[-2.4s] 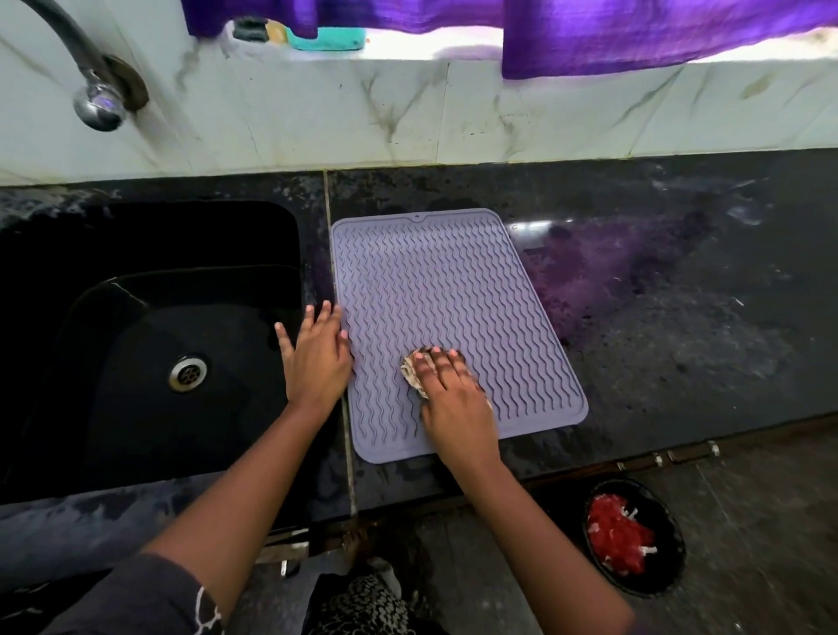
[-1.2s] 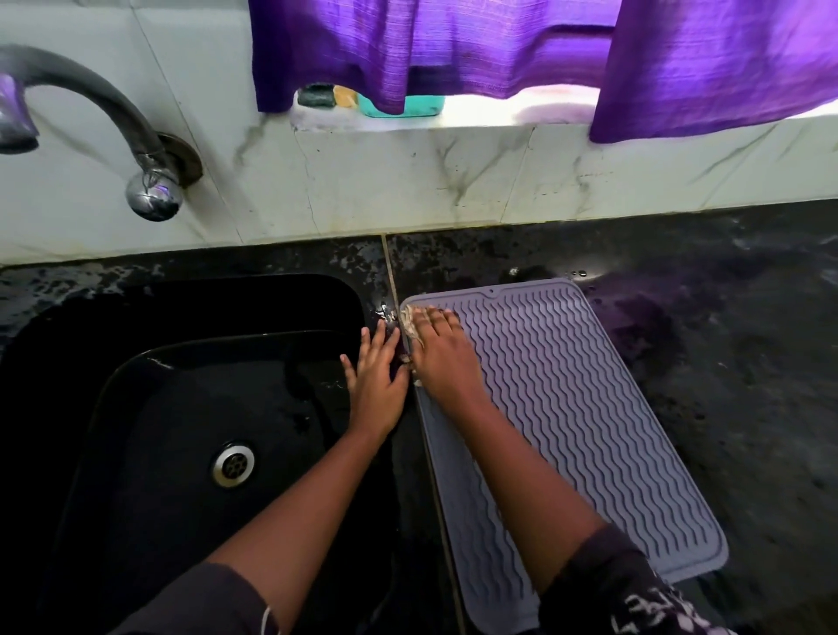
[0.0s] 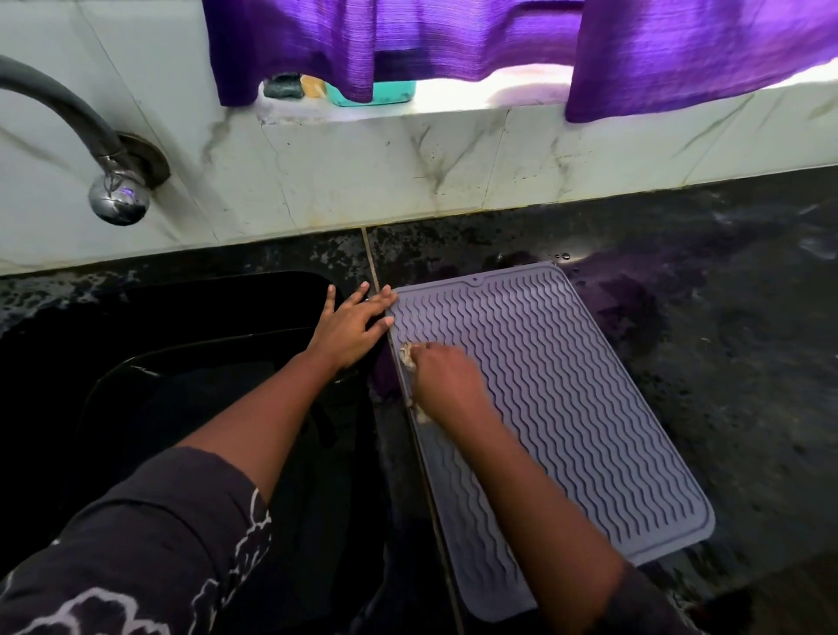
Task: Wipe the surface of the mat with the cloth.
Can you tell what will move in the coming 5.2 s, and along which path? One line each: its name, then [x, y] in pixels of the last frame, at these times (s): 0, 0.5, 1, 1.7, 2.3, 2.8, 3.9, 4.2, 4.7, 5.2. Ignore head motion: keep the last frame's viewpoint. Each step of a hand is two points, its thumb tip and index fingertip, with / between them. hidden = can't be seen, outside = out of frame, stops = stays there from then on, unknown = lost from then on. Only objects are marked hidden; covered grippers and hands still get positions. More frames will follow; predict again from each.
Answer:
beige checked cloth: [416, 373] [417, 404] [428, 444] [438, 411] [434, 462] [468, 522] [515, 594] [491, 593] outside [594, 467]
left hand: [390, 314]/[394, 288] [392, 316]/[393, 288] [397, 323]/[394, 289] [397, 330]/[390, 296] [400, 329]/[391, 295] [406, 365]/[403, 327] [425, 411]/[408, 369] [424, 409]/[407, 369] [421, 409]/[406, 371] [534, 374]/[521, 391]
right hand: [417, 366]/[418, 347] [417, 429]/[422, 382] [430, 473]/[432, 424] [441, 435]/[440, 388] [444, 473]/[435, 418] [457, 577]/[445, 507] outside/[476, 571] outside/[472, 555] outside/[550, 593] [595, 469]/[587, 413]

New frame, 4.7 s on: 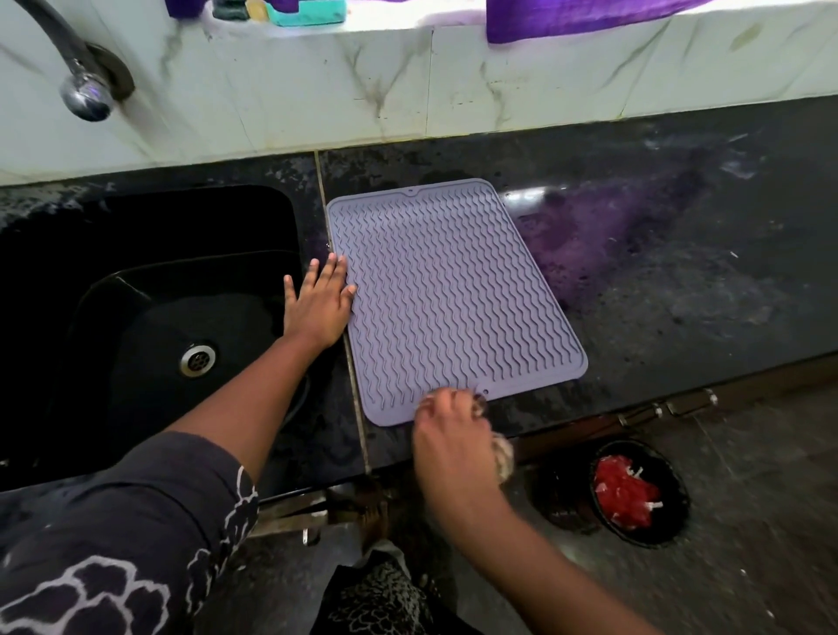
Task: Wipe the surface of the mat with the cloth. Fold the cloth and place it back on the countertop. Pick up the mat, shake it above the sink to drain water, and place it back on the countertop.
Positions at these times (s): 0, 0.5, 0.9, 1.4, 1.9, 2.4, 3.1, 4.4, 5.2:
lavender ribbed drying mat: [443, 289] [443, 289] [443, 289] [443, 289] [443, 289] [443, 289] [443, 304] outside outside
beige checked cloth: [487, 435] [459, 290] [518, 248] [584, 183] [578, 186] [563, 210] stops
left hand: [348, 283]/[339, 256] [421, 227]/[424, 258] [522, 198]/[531, 207] [591, 159]/[584, 154] [570, 146]/[561, 156] [563, 203]/[563, 187] [371, 205]/[348, 178] outside outside
right hand: [433, 448]/[433, 403] [458, 291]/[456, 249] [534, 216]/[564, 186] [588, 184]/[590, 180] [585, 178]/[586, 185] [554, 231]/[576, 199] [470, 198]/[467, 180] outside outside

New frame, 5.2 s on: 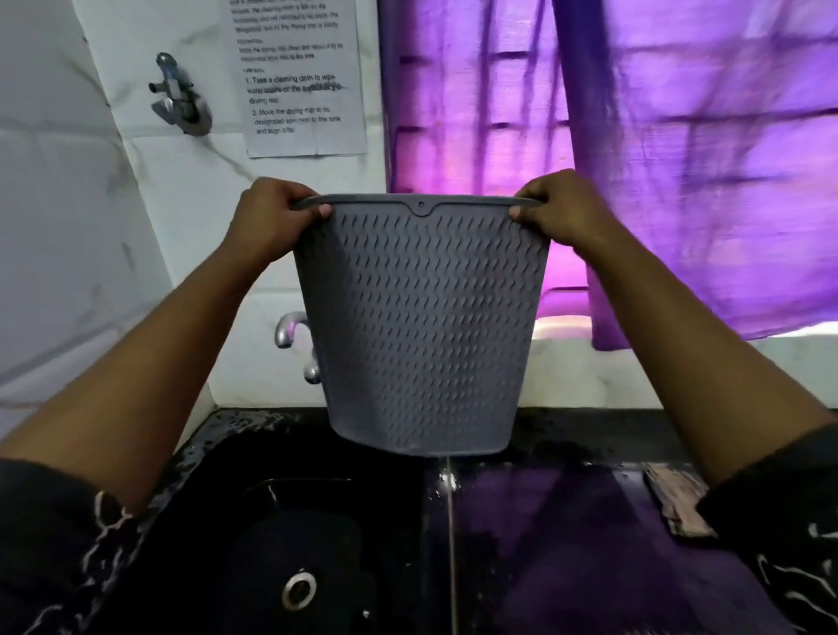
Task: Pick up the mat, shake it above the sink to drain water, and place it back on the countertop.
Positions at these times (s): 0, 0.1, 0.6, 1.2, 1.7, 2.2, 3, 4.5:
lavender ribbed drying mat: [422, 330] [450, 341] [641, 467] [553, 563] [550, 565] [552, 562] [564, 577] [556, 571]
left hand: [327, 204]/[324, 206] [354, 217]/[352, 220] [470, 286]/[472, 283] [474, 423]/[467, 420] [489, 574]/[456, 534] outside [517, 615]/[463, 576] outside/[532, 634]
right hand: [511, 207]/[511, 205] [544, 224]/[543, 221] [722, 281]/[716, 274] [580, 420]/[579, 416] [653, 574]/[664, 558] outside [656, 603]/[688, 572] outside

